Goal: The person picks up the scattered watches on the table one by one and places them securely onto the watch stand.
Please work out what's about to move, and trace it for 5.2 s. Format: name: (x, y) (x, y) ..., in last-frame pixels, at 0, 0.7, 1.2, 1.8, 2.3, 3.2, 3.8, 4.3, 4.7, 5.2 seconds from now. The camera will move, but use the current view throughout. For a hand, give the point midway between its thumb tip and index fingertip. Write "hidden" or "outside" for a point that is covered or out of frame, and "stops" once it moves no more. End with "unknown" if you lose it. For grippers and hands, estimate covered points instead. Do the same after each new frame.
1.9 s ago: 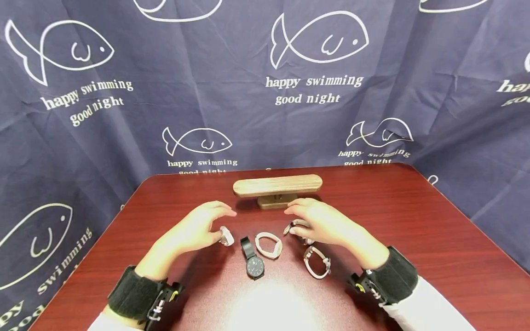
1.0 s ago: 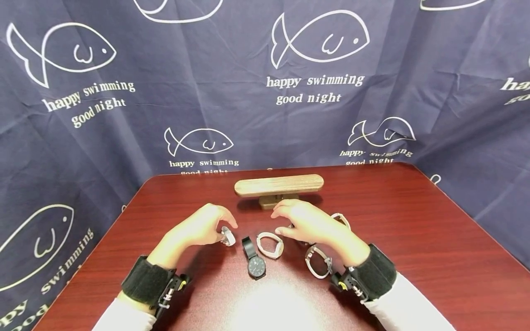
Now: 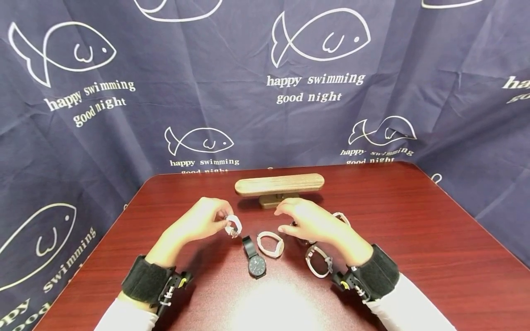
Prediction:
small pale pink watch: (234, 226) (255, 201) (259, 197) (267, 197) (269, 207) (269, 197) (274, 203) (272, 209) (266, 208) (230, 190)
left hand: (226, 222) (244, 193) (246, 190) (256, 200) (260, 205) (264, 205) (265, 215) (270, 212) (264, 209) (228, 191)
right hand: (275, 224) (272, 212) (267, 208) (277, 201) (277, 206) (275, 201) (272, 208) (272, 210) (270, 208) (305, 180)

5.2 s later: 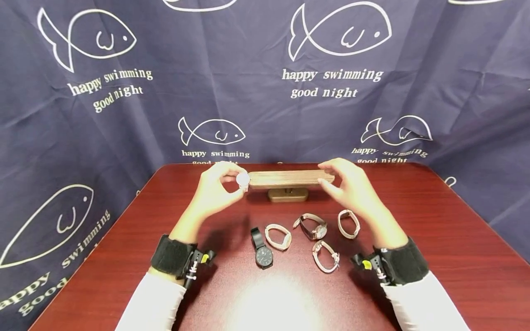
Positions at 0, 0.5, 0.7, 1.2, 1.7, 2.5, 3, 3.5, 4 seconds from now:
small pale pink watch: (243, 181) (235, 176) (237, 176) (243, 178) (248, 180) (247, 179) (249, 179) (259, 178) (263, 178)
left hand: (241, 182) (232, 176) (233, 176) (239, 178) (246, 181) (248, 180) (249, 181) (259, 179) (258, 181)
right hand: (318, 175) (328, 175) stops

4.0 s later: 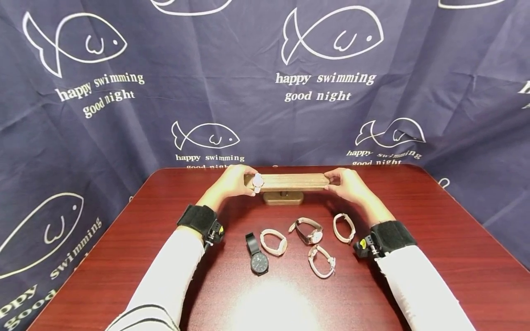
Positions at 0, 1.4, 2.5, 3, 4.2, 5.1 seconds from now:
small pale pink watch: (258, 182) (275, 182) stops
black watch: (258, 257) (258, 257) (258, 257) (258, 257) (260, 257) (280, 197)
left hand: (252, 185) (272, 184) (258, 189) (254, 217) (249, 256) (267, 207)
right hand: (325, 182) (324, 182) (329, 182) (323, 194) (321, 198) (305, 196)

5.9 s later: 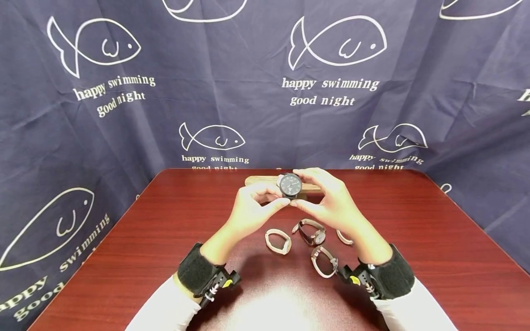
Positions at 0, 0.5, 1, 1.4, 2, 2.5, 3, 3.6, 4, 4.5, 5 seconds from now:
black watch: (290, 186) (292, 187) (285, 188) (286, 188) (285, 191) (278, 187) (275, 187) (266, 183) (250, 180) (238, 177) (237, 177)
left hand: (283, 202) (282, 198) (280, 195) (278, 192) (275, 192) (279, 189) (273, 188) (264, 185) (248, 182) (235, 178) (233, 179)
right hand: (291, 189) (294, 187) (289, 190) (295, 188) (294, 197) (286, 194) (287, 195) (319, 171) (323, 177) (324, 185) (324, 185)

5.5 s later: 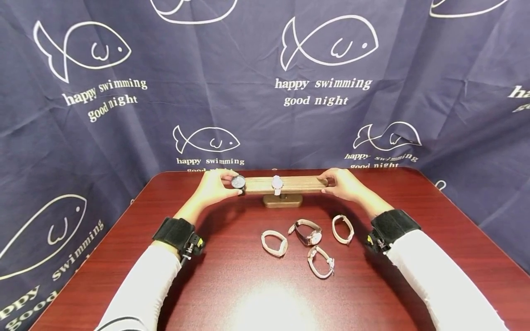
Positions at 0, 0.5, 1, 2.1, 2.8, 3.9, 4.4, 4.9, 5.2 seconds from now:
black watch: (238, 184) (247, 185) (253, 185) (265, 184) stops
left hand: (235, 184) (244, 186) (251, 188) (262, 186) (261, 186) (243, 190) stops
right hand: (319, 185) (320, 185) (319, 185) (320, 185) (320, 185) (340, 212) (337, 218) (339, 223) (338, 219)

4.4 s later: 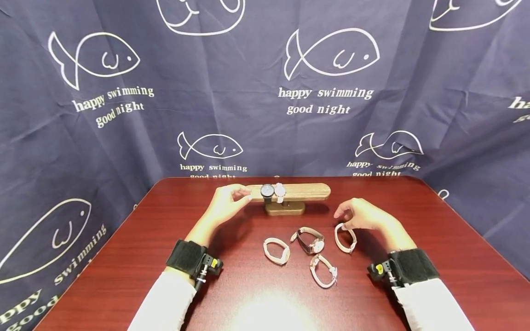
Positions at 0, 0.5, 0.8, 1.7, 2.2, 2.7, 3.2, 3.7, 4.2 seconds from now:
beige watch with large white face: (345, 238) (346, 238) (343, 235) (308, 211) (296, 204) (297, 200) (300, 199) (324, 184) (340, 182)
left hand: (247, 196) (248, 196) (248, 196) (290, 204) (292, 210) (292, 211) (295, 212) (277, 195) (243, 180)
right hand: (340, 225) (341, 230) (340, 226) (306, 199) (298, 199) (296, 204) (299, 203) (323, 186) (339, 182)

